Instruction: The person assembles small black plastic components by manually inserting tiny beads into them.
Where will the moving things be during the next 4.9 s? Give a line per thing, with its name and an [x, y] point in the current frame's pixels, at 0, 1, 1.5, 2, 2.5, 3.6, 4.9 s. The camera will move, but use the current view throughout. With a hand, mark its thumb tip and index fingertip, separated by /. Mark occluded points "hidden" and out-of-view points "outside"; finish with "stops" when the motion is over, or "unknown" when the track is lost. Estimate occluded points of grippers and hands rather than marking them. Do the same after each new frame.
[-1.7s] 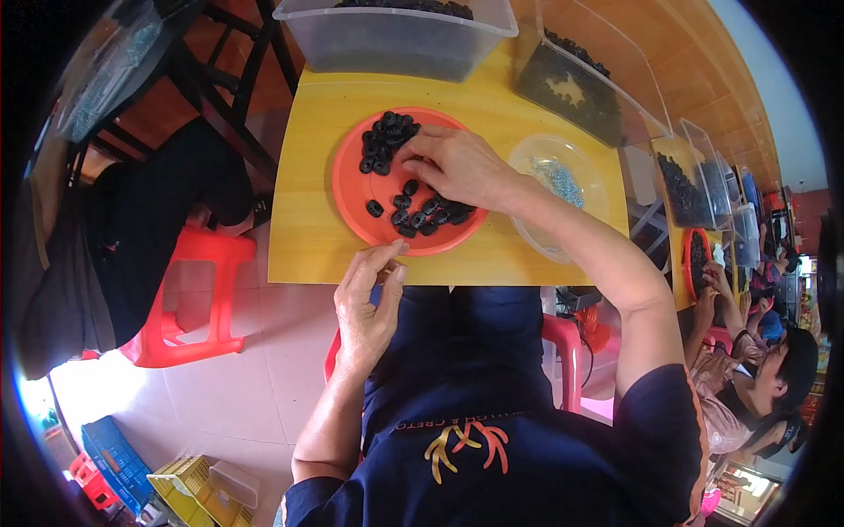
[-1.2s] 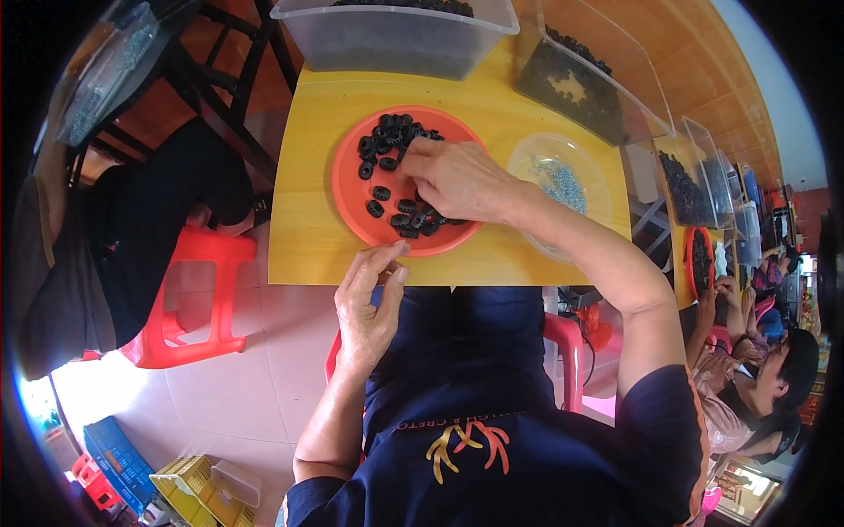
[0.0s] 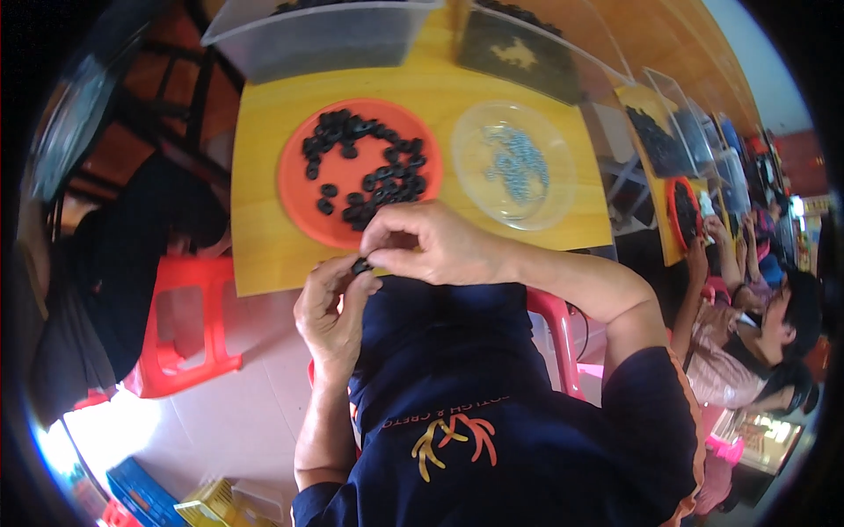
black oval plastic component: [360, 266] [388, 263] [383, 270] [384, 284] [361, 272] stops
left hand: [360, 276]/[351, 255] [387, 273]/[383, 258] [381, 280]/[378, 264] [386, 294]/[381, 280] [360, 283]/[355, 271] [355, 280]/[351, 266] [351, 281]/[349, 265]
right hand: [379, 261]/[373, 253] [491, 137]/[495, 131] [426, 238]/[423, 233] [389, 292]/[396, 279] [328, 191]/[324, 177] [329, 169]/[323, 159] [368, 249]/[349, 241]

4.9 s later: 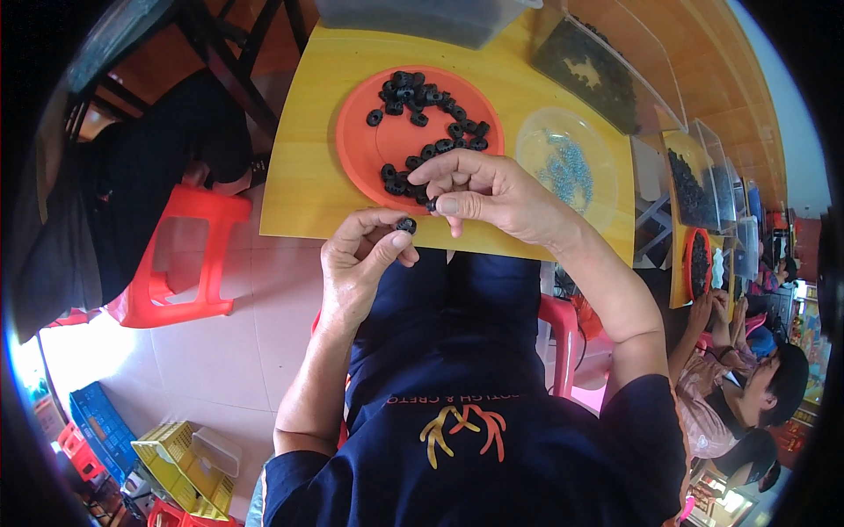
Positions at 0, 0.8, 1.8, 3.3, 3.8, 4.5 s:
black oval plastic component: [406, 225] [416, 240] [429, 255] outside hidden hidden
small black plastic insert: [431, 206] [422, 239] hidden hidden hidden hidden
left hand: [402, 233]/[401, 217] [413, 247]/[414, 231] [428, 262]/[426, 249] [414, 240]/[399, 188] [411, 216]/[410, 183] [412, 219]/[413, 188]
right hand: [438, 201]/[416, 189] [431, 236]/[430, 229] [446, 257]/[463, 269] outside [560, 123]/[559, 119] [550, 146]/[550, 140]

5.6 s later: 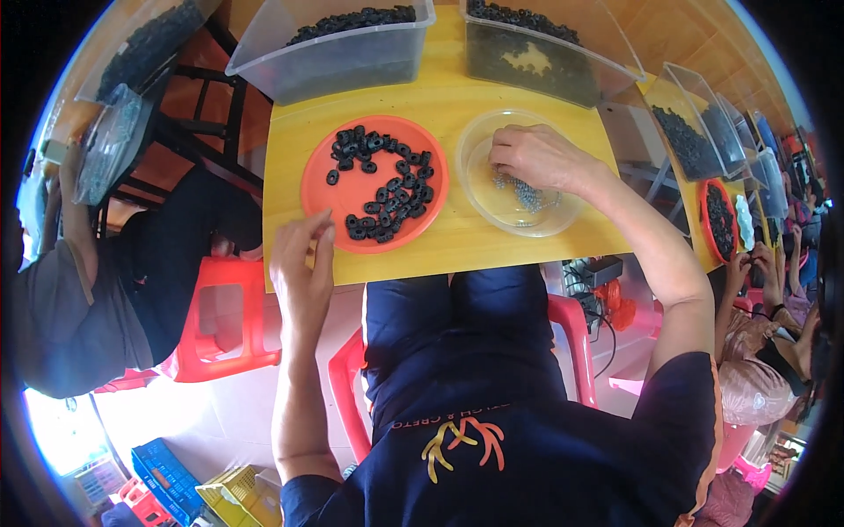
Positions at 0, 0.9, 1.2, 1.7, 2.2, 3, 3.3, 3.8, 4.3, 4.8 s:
black oval plastic component: [332, 177] [355, 183] [380, 203] [380, 220] [392, 236] [404, 281] [394, 275] [389, 273] stops
tiny silvery bead: hidden [449, 171] [410, 194] [388, 220] [389, 251] [390, 286] [374, 280] [371, 275] [376, 269] [377, 265]
left hand: [328, 234]/[326, 216] [358, 191]/[354, 179] [379, 209]/[380, 194] [385, 230]/[380, 212] [384, 250]/[379, 235] [387, 297]/[392, 273] [370, 292]/[375, 269] [369, 288]/[371, 269] [373, 280]/[376, 264] [375, 276]/[377, 259]
right hand: [506, 170]/[504, 162] [460, 172]/[456, 170] [422, 192]/[414, 189] [403, 214]/[391, 213] [390, 243]/[393, 236] [353, 174]/[341, 166] [364, 196]/[353, 190] [390, 164]/[376, 165] [396, 148]/[378, 143] [421, 123]/[401, 123]

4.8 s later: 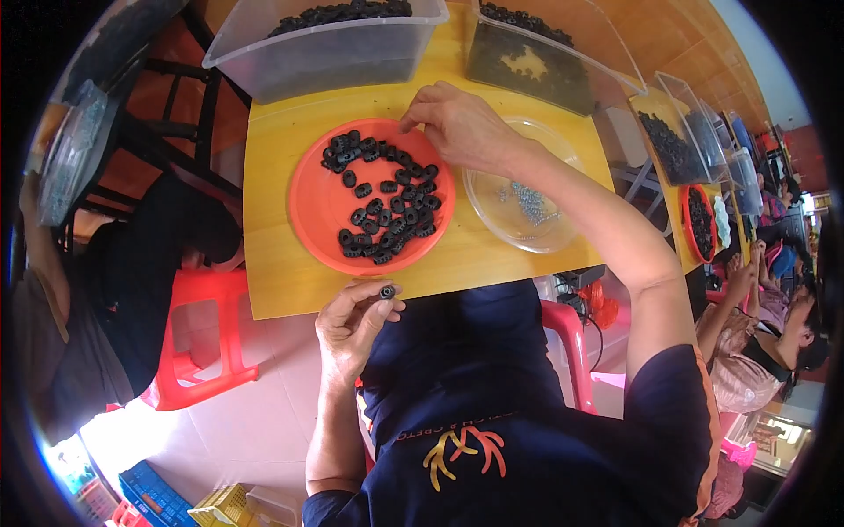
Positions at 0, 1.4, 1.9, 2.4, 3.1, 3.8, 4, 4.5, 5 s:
black oval plastic component: [388, 291] [386, 290] [385, 292] [384, 293] [376, 292] [397, 286] [409, 291] [408, 295] [415, 315]
left hand: [386, 304]/[387, 285] [382, 300]/[383, 283] [383, 303]/[384, 286] [381, 305]/[383, 287] [376, 304]/[377, 287] [394, 299]/[391, 280] [405, 300]/[404, 283] [402, 302]/[404, 285] [411, 319]/[415, 305]
right hand: [433, 129]/[409, 128] [401, 156]/[377, 160] [381, 158]/[364, 151] [338, 177]/[331, 160] [356, 167]/[340, 156] [418, 274]/[397, 266] [424, 281]/[403, 270] [421, 296]/[426, 287] [431, 321]/[447, 315]

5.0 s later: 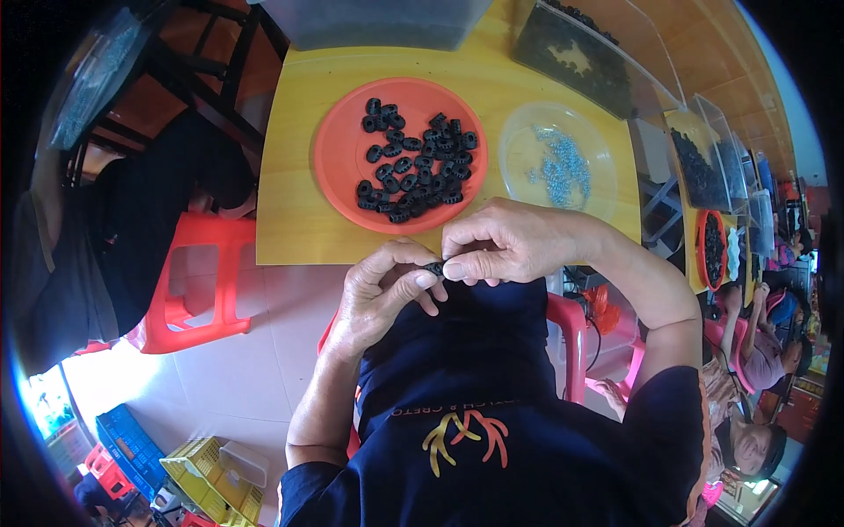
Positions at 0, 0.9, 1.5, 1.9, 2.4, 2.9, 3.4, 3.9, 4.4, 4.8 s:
black oval plastic component: [434, 269] [428, 262] [443, 276] [450, 258] hidden hidden hidden hidden hidden hidden
clear plastic bin of black parts: [588, 50] [588, 50] [588, 50] [588, 50] [588, 50] [588, 50] [582, 31] [619, 32] [596, 41] [602, 47]
left hand: [429, 273]/[435, 260] [423, 268]/[425, 260] [447, 284]/[454, 247] [454, 289]/[451, 222] [334, 229]/[330, 186] [326, 170]/[324, 136] [571, 21]/outside outside unknown
right hand: [452, 276]/[467, 275] [448, 270]/[462, 264] [467, 263]/[421, 270] [474, 263]/[436, 254] outside outside [669, 72]/[665, 74] [698, 89]/[686, 86] [763, 121]/[738, 107] [757, 102]/[733, 94]

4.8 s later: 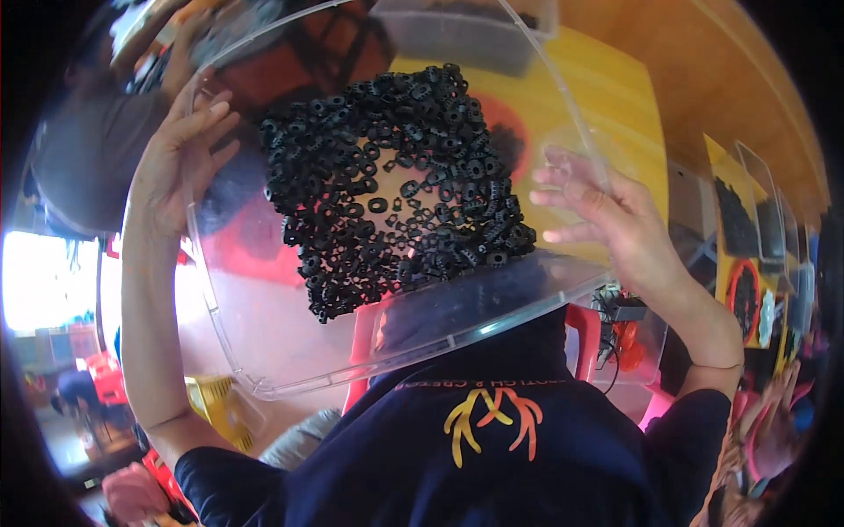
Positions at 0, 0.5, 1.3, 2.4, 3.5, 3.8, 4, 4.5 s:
handful of black plastic parts: hidden hidden hidden hidden outside outside outside [569, 7]
left hand: [217, 105]/[217, 73] [204, 107]/[216, 54] [189, 119]/[204, 67] [181, 123]/[187, 66] [193, 116]/[208, 56] [193, 110]/[205, 54] [192, 105]/[205, 54] [203, 100]/[212, 53]
right hand: [573, 179]/[550, 158] [610, 72]/[591, 9] [387, 181]/[361, 185] [262, 223]/[263, 254] outside outside outside outside

